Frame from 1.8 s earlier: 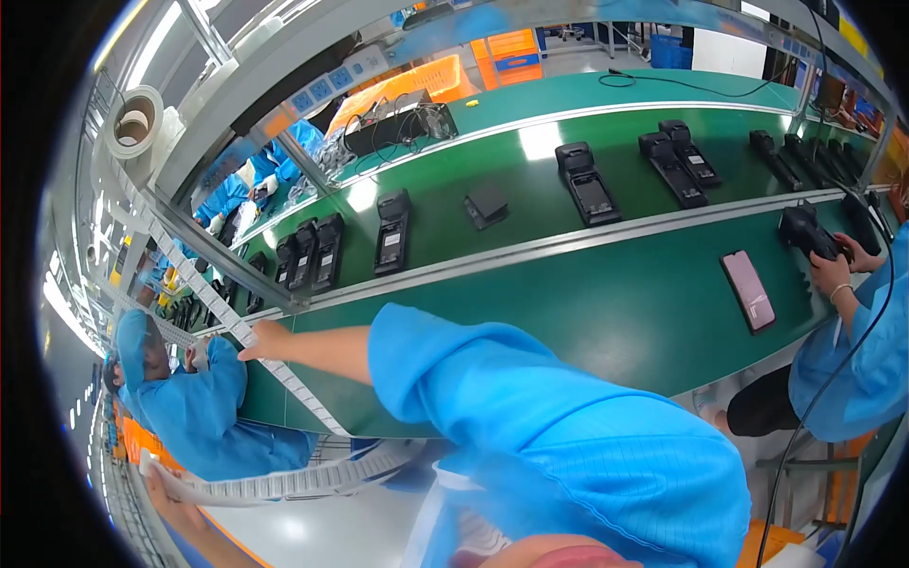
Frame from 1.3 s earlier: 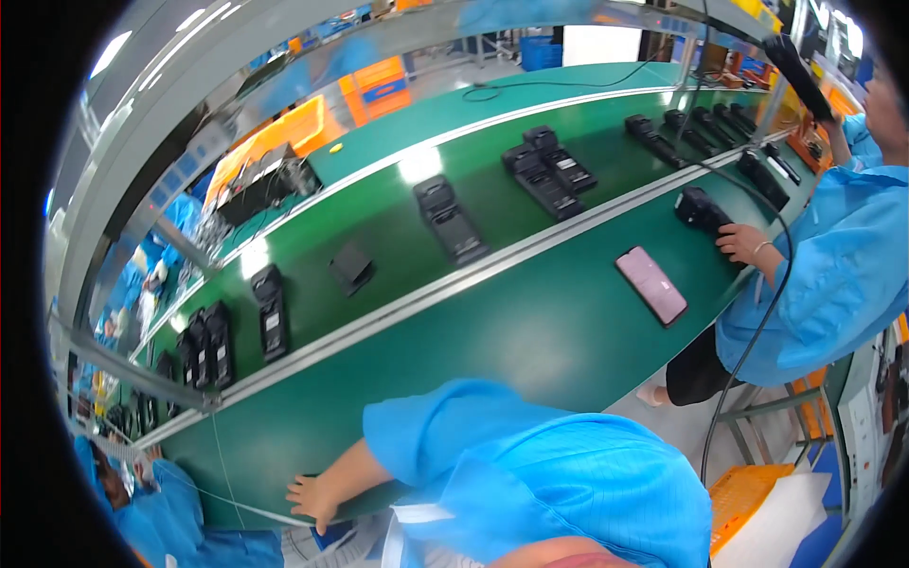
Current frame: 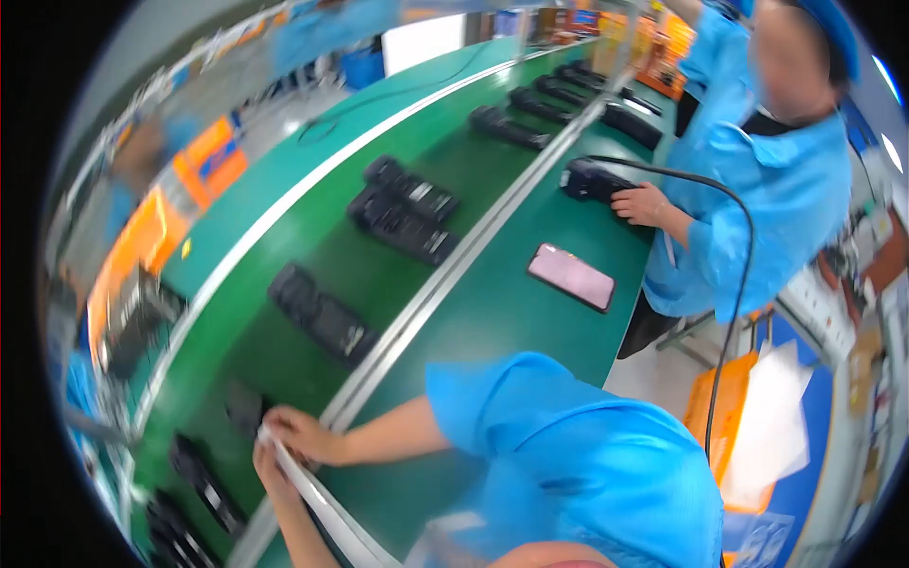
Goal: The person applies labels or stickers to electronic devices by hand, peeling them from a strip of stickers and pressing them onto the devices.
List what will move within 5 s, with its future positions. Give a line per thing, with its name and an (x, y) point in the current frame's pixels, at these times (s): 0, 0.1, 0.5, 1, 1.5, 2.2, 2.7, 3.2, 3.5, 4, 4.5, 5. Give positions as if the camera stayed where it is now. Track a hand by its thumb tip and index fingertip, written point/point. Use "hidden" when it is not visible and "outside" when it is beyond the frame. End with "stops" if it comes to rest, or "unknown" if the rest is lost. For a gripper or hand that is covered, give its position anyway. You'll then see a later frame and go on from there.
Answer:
long white sticker strip: (330, 514) (341, 503) (365, 532) (376, 523) (376, 510) (393, 495) (392, 487) (410, 489) (387, 479) (400, 474) (408, 467) (413, 458)
white barcode label: hidden hidden (282, 429) (322, 416) (325, 415) (329, 401) (330, 395) (333, 338) (342, 316) (341, 322) (344, 320) (332, 333)
left hand: (271, 447)/(272, 434) (284, 429)/(287, 419) (304, 435)/(315, 430) (358, 439)/(359, 432) (354, 429)/(354, 423) (368, 413)/(370, 407) (367, 407)/(372, 400) (388, 400)/(389, 399) (339, 390)/(347, 390) (351, 381)/(355, 380) (353, 370)/(361, 374) (358, 359)/(368, 363)
right hand: (273, 432)/(268, 428) (286, 410)/(283, 409) (315, 407)/(311, 411) (337, 420)/(336, 413) (336, 416)/(342, 412) (338, 392)/(337, 387) (343, 384)/(341, 381) (345, 324)/(344, 325) (337, 308)/(345, 305) (335, 312)/(344, 308) (344, 310)/(348, 300) (361, 350)/(362, 347)

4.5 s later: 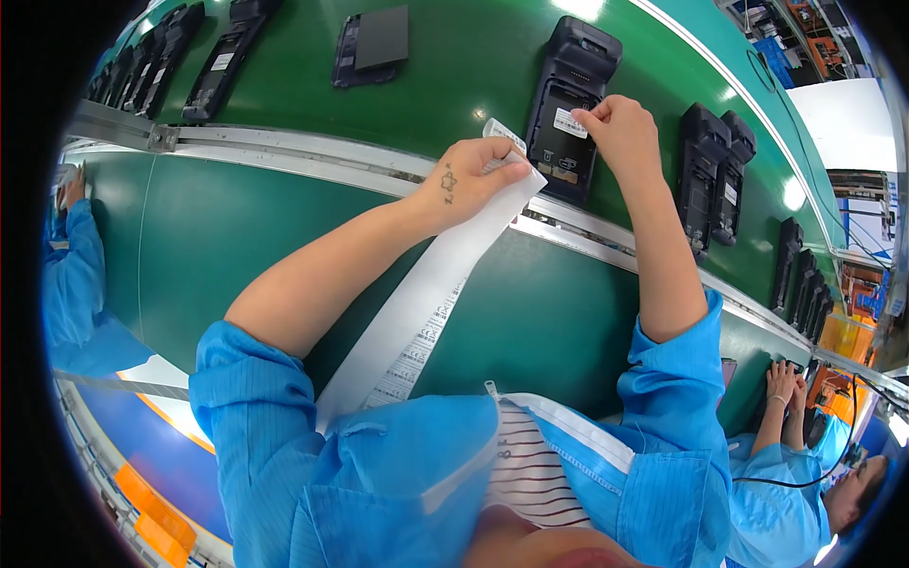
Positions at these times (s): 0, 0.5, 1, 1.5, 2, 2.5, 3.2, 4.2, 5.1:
long white sticker strip: (422, 294) (441, 300) (449, 316) (468, 318) (495, 310) (508, 335) (536, 334) (553, 332) (577, 326)
white barcode label: hidden hidden hidden hidden hidden (627, 219) (622, 229) (666, 202) (687, 193)
left hand: (530, 169)/(522, 178) (556, 175)/(545, 186) (572, 219)/(565, 215) (584, 226)/(580, 215) (586, 220)/(577, 223) (602, 282)/(604, 275) (610, 269)/(614, 261) (628, 270)/(629, 262) (645, 252)/(640, 246)
right hand: (584, 120)/(598, 123) (567, 174)/(568, 173) (579, 109)/(584, 115) (571, 110)/(577, 117) (564, 122)/(595, 126) (614, 229)/(617, 220) (615, 233)/(619, 237) (671, 207)/(672, 207) (690, 184)/(690, 188)

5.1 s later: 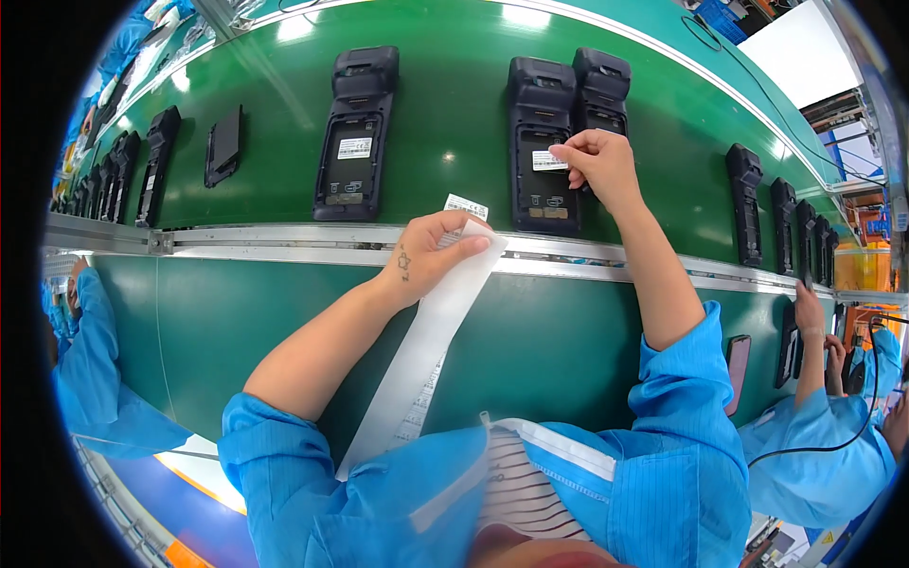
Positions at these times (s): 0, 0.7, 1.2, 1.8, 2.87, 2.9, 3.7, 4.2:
long white sticker strip: (423, 344) (441, 346) (457, 354) (472, 356) (501, 343) (501, 341) (503, 330) (535, 299)
left hand: (486, 244)/(488, 239) (502, 228)/(502, 243) (530, 237)/(530, 241) (555, 251)/(550, 249) (549, 256)/(545, 253) (548, 255)/(544, 250) (524, 196)/(518, 197) (550, 180)/(556, 180)
right hand: (555, 149)/(563, 154) (544, 175)/(561, 178) (545, 217)/(547, 213) (553, 144)/(557, 148) (528, 151)/(546, 144) (527, 152)/(549, 140) (572, 229)/(574, 235) (598, 217)/(585, 232)

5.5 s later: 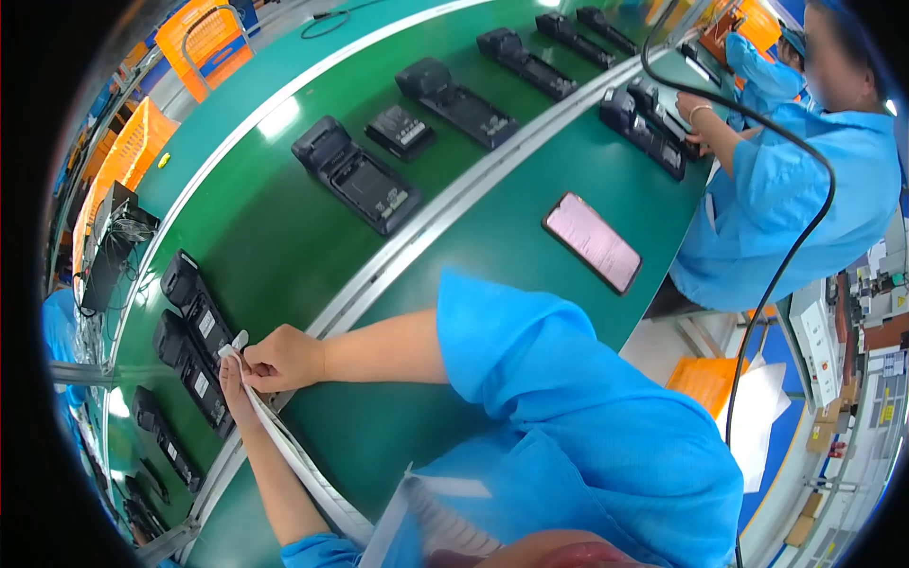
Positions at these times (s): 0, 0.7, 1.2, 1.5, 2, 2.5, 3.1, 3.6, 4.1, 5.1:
long white sticker strip: (291, 452) (332, 435) (345, 363) (350, 360) (360, 440) (364, 427) (381, 420) (377, 402) (391, 393) (388, 372)
white barcode label: hidden hidden hidden hidden (276, 294) (297, 282) (313, 274) (297, 271) (311, 227) (374, 169)
left hand: (226, 358)/(237, 350) (281, 333)/(288, 329) (295, 287)/(301, 278) (313, 286)/(317, 278) (318, 319)/(316, 310) (334, 311)/(334, 306) (355, 300)/(357, 296) (337, 279)/(341, 279) (363, 270)/(366, 274) (354, 260)/(363, 258)
right hand: (251, 382)/(265, 373) (289, 320)/(294, 334) (283, 247)/(291, 256) (283, 255)/(293, 257) (273, 279)/(287, 288) (296, 297)/(302, 290) (309, 286)/(323, 291) (308, 259)/(312, 254) (322, 216)/(326, 215) (369, 157)/(377, 156)

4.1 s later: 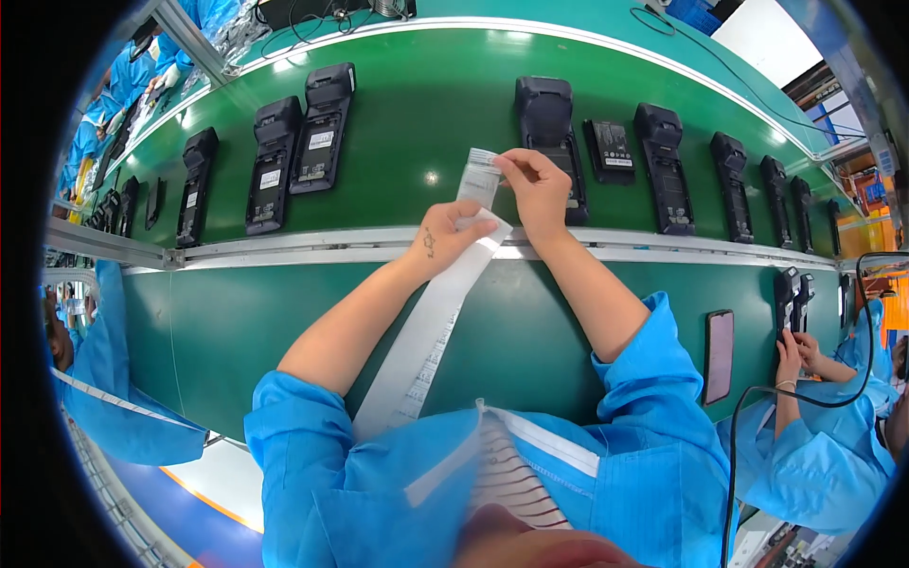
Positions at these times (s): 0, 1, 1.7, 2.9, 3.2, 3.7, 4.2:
long white sticker strip: (426, 324) (444, 309) (455, 319) (489, 320) (498, 317) (513, 330) (523, 333)
white barcode label: (484, 159) (558, 162) stops
white barcode label: hidden hidden hidden hidden hidden (566, 196) (590, 199)
left hand: (494, 225)/(490, 228) (496, 214)/(501, 218) (514, 206)/(513, 214) (559, 229)/(554, 228) (565, 228)/(564, 223) (578, 252)/(579, 247) (593, 256)/(594, 252)
right hand: (500, 160)/(503, 162) (564, 152)/(569, 157) (565, 158)/(579, 163) (554, 151)/(561, 154) (553, 152)/(560, 154) (574, 197)/(574, 195) (587, 212)/(590, 208)

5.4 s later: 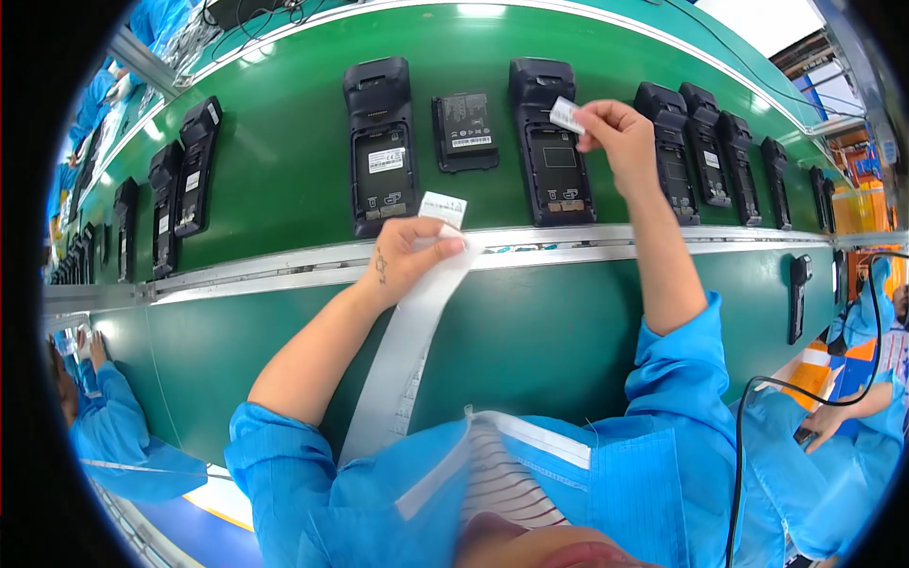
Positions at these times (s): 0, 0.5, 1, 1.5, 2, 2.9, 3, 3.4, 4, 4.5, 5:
long white sticker strip: (402, 341) (413, 331) (425, 330) (439, 336) (456, 337) (481, 331) (484, 330) (496, 333) (526, 344) (555, 332) (570, 327)
white barcode label: (568, 115) (560, 153) stops
left hand: (461, 248)/(461, 248) (463, 221)/(469, 222) (472, 215)/(479, 215) (495, 209)/(497, 222) (520, 221)/(521, 220) (539, 216)/(541, 215) (542, 215)/(545, 217) (561, 222)/(559, 229) (591, 260)/(596, 248) (587, 246)/(586, 240) (607, 246)/(601, 247)
right hand: (577, 116)/(576, 119) (562, 143)/(568, 147) (559, 144)/(567, 147) (529, 178)/(543, 177) (552, 172)/(553, 171) (558, 141)/(564, 145) (556, 141)/(562, 143) (562, 165)/(577, 162) (591, 226)/(587, 226) (588, 219)/(591, 219) (606, 211)/(603, 215)

